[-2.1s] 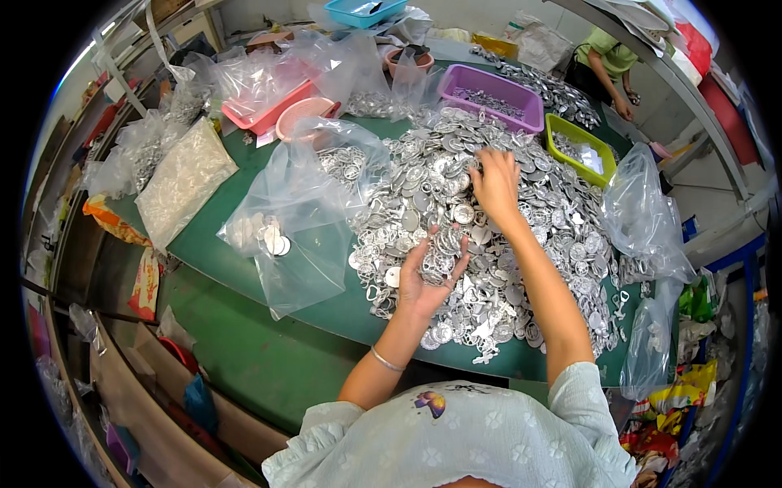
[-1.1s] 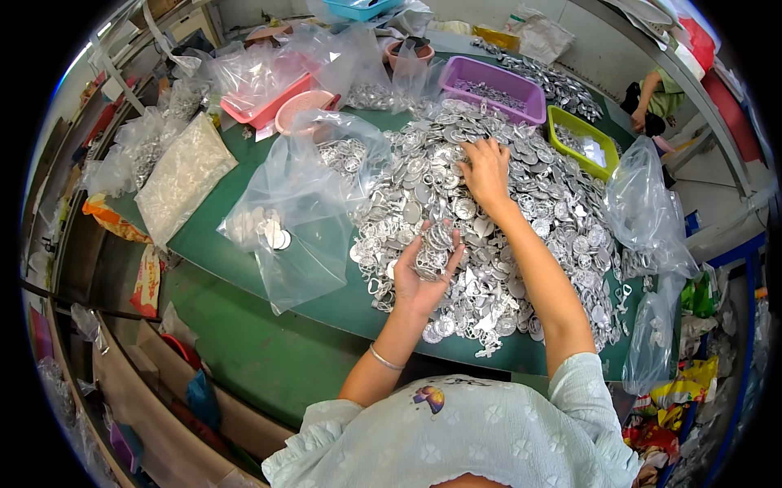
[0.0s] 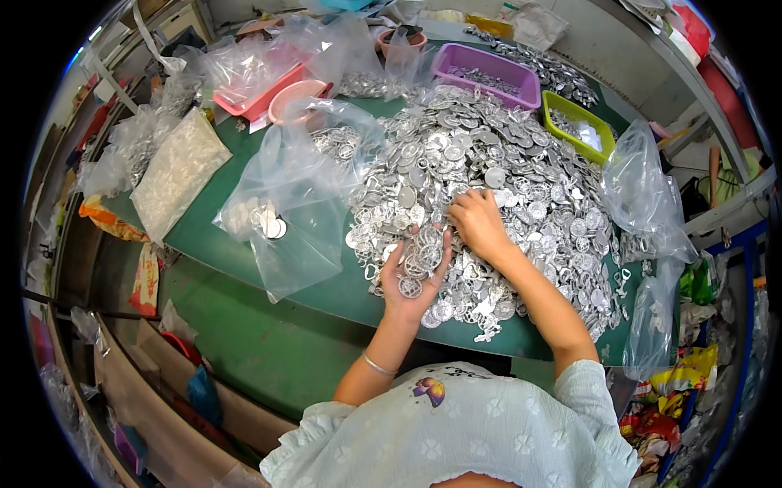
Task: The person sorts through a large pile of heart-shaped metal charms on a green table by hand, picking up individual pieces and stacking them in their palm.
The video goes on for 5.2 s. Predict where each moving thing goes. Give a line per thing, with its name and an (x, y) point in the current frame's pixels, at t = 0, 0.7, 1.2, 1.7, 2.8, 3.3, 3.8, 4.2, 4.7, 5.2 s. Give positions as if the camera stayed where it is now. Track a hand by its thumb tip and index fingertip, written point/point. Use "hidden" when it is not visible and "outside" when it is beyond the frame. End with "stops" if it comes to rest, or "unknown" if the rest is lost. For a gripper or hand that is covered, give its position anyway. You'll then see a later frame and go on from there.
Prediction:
handful of silver openwork charms: (420, 257) (439, 257) (361, 157) hidden hidden hidden hidden hidden hidden hidden
small silver metal charm: hidden hidden hidden hidden hidden hidden (514, 240) (524, 258) (493, 287) (562, 312)
left hand: (399, 241)/(413, 226) (418, 237)/(432, 224) (342, 153)/(346, 140) (373, 157)/(363, 140) (422, 284)/(427, 271) (440, 322)/(448, 307) (461, 273)/(457, 258) (453, 267)/(457, 257) (466, 245)/(470, 238) (481, 304)/(493, 285)
right hand: (452, 216)/(456, 211) (475, 266)/(474, 249) (482, 296)/(485, 278) (489, 299)/(488, 289) (487, 276)/(492, 272) (497, 260)/(504, 240) (502, 240)/(506, 236) (516, 262)/(512, 253) (509, 263)/(487, 255) (567, 291)/(562, 285)

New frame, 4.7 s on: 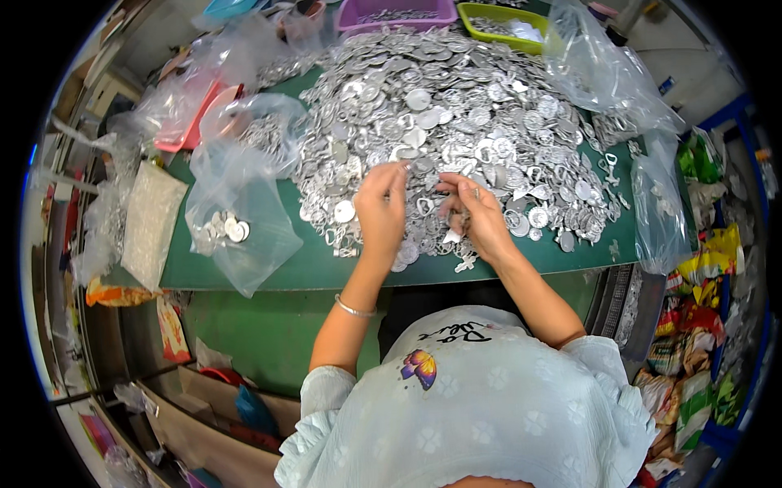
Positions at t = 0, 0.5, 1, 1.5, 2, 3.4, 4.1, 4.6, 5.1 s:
handful of silver openwork charms: hidden hidden hidden hidden hidden (558, 251) (548, 242) (557, 231) (577, 228)
small silver metal charm: (457, 210) (546, 216) (562, 179) (605, 209) hidden hidden hidden hidden hidden
left hand: (407, 176)/(410, 167) (452, 232)/(455, 208) (424, 261)/(421, 234) (416, 255)/(407, 228) (415, 254)/(410, 229) (560, 232)/(567, 224) (546, 241)/(548, 215) (550, 234)/(564, 210) (522, 176)/(524, 155)
right hand: (464, 179)/(440, 179) (544, 192)/(536, 187) (557, 161)/(546, 153) (616, 196)/(615, 195) (603, 206)/(608, 192) (587, 239)/(585, 229) (554, 237)/(557, 227) (570, 219)/(565, 214) (576, 226)/(576, 211)

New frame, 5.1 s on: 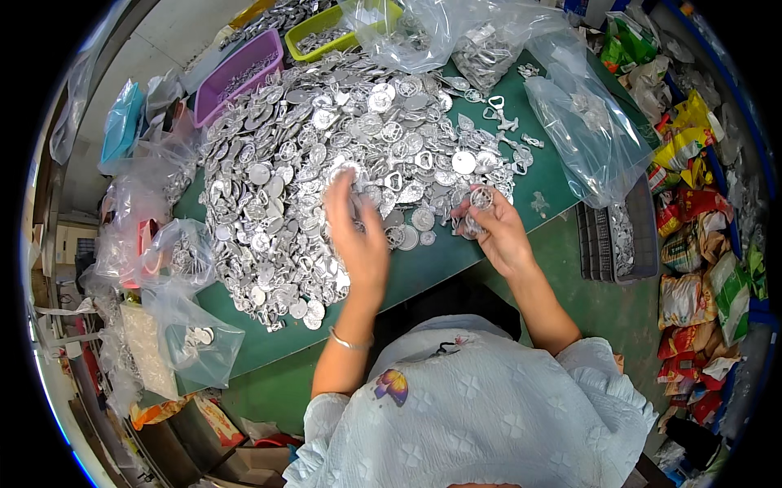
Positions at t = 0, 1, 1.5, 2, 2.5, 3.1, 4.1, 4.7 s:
handful of silver openwork charms: (472, 210) (442, 253) (450, 260) (447, 263) (448, 246) (451, 238) (457, 256) (466, 248)
left hand: (368, 200)/(363, 174) (431, 224)/(458, 228) (446, 225)/(459, 233) (441, 233)/(459, 227) (440, 216)/(459, 209) (439, 212)/(458, 204) (455, 229)/(467, 218) (459, 223)/(472, 212)
right hand: (468, 209)/(465, 190) (465, 233)/(466, 221) (482, 176)/(488, 166) (465, 172)/(469, 164) (462, 198)/(460, 191) (467, 175)/(465, 165) (496, 186)/(493, 168) (493, 209)/(495, 208)

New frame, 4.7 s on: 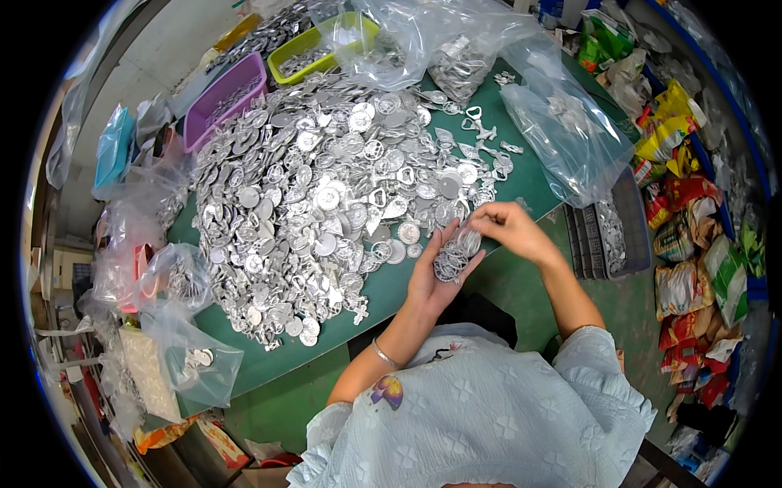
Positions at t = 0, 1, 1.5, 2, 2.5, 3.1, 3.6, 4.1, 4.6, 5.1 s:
handful of silver openwork charms: (453, 257) (454, 268) (454, 275) (440, 249) (424, 278) (418, 289) (416, 276) (414, 269) (421, 264) (418, 241)
left hand: (444, 234)/(457, 222) (443, 239)/(461, 238) (451, 251)/(461, 243) (434, 225)/(442, 229) (413, 252)/(425, 251) (408, 267)/(420, 250) (404, 257)/(415, 240) (401, 251)/(411, 233) (409, 255)/(415, 231) (412, 239)/(408, 217)
right hand: (476, 218)/(479, 216) (509, 172)/(510, 155) (502, 160)/(503, 146) (419, 196)/(402, 172) (435, 239)/(426, 233) (419, 185)/(423, 177) (431, 189)/(437, 176) (417, 212)/(424, 207) (408, 185)/(423, 166) (403, 165)/(413, 145)

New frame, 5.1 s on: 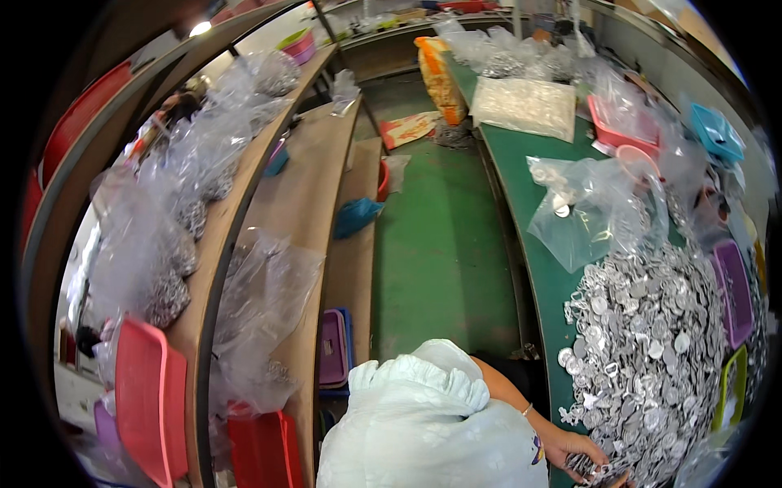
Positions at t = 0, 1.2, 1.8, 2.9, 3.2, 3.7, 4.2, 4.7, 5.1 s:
left hand: (590, 465)/(603, 462) (592, 468)/(612, 464) (607, 458)/(610, 469) (594, 457)/(597, 470) (574, 467)/(609, 461) (594, 459)/(608, 463) (593, 440)/(595, 458) (598, 436)/(601, 452) (598, 436)/(600, 450)
right hand: (633, 464)/(639, 472) (649, 453)/(658, 461) (637, 486)/(640, 487) (627, 460)/(632, 463) (640, 457)/(640, 462) (627, 470)/(631, 469) (632, 454)/(633, 462) (634, 440)/(638, 447) (621, 467)/(627, 461)

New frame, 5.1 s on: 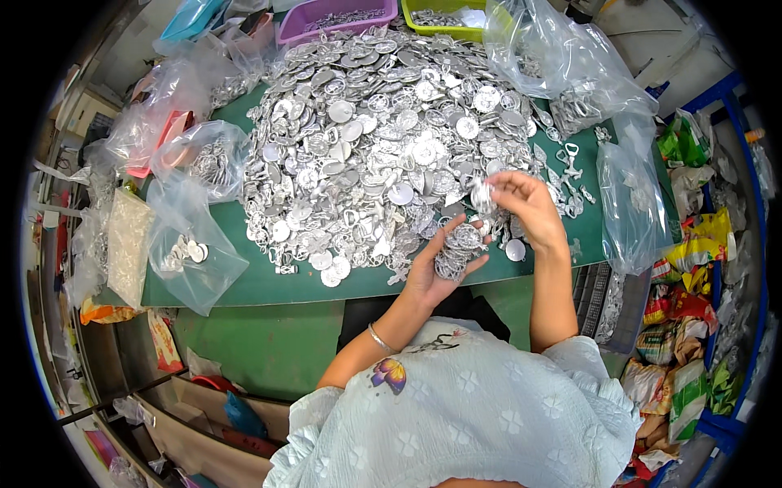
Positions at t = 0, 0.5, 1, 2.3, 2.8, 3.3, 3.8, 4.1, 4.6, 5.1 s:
handful of silver openwork charms: (458, 250) (480, 242) (530, 253) (406, 212) hidden hidden hidden hidden hidden hidden
left hand: (437, 231)/(462, 216) (475, 231)/(479, 211) (541, 262)/(543, 223) (386, 189)/(398, 171) (174, 150)/(179, 140) (326, 73)/(305, 58) (421, 114)/(423, 75) (411, 96)/(401, 66) (396, 102)/(383, 72) (449, 147)/(447, 109)
right hand: (490, 191)/(485, 182) (490, 234)/(491, 215) (539, 244)/(535, 221) (393, 228)/(398, 177) (450, 239)/(444, 229) (486, 234)/(502, 222) (476, 210)/(496, 195) (497, 201)/(506, 192) (492, 217)/(509, 197) (521, 212)/(539, 190)

